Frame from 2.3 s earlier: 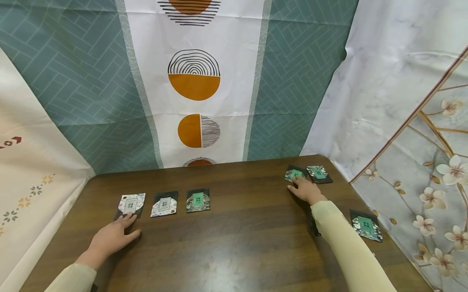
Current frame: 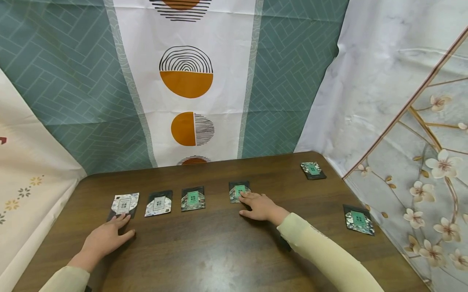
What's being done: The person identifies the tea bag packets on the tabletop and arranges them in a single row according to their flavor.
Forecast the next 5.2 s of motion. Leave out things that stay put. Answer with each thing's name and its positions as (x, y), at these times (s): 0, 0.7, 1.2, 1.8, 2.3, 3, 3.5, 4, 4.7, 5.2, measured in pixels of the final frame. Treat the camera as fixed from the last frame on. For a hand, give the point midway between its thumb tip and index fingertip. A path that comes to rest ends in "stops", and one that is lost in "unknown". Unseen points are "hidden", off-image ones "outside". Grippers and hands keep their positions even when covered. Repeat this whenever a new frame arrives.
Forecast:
green tea bag packet: (240, 191) hidden hidden (221, 195) stops
green tea bag packet: (313, 170) (313, 170) (313, 170) (313, 170) (313, 170) (313, 170) (313, 170) (313, 170) (307, 173) (297, 177)

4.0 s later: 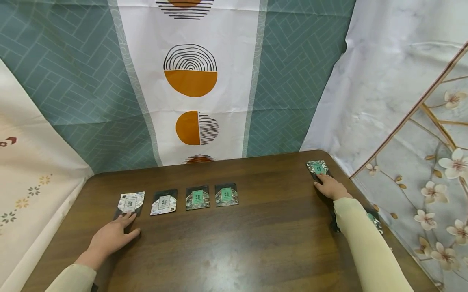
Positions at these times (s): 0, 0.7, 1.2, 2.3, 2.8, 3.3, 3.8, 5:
green tea bag packet: (319, 170) (313, 173) (302, 177) (272, 188) (263, 188) (255, 191) (252, 192) (252, 193)
right hand: (315, 179) (308, 183) (298, 189) (266, 203) (257, 206) (249, 207) (244, 210) (272, 207)

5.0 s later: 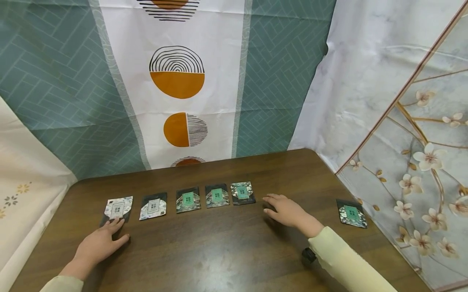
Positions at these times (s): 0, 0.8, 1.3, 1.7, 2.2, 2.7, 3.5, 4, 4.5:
green tea bag packet: (351, 213) (351, 213) (351, 212) (340, 208) (327, 204) (309, 200) (286, 193) (279, 191) (275, 190)
right hand: (262, 206) (338, 218) (341, 223) unknown

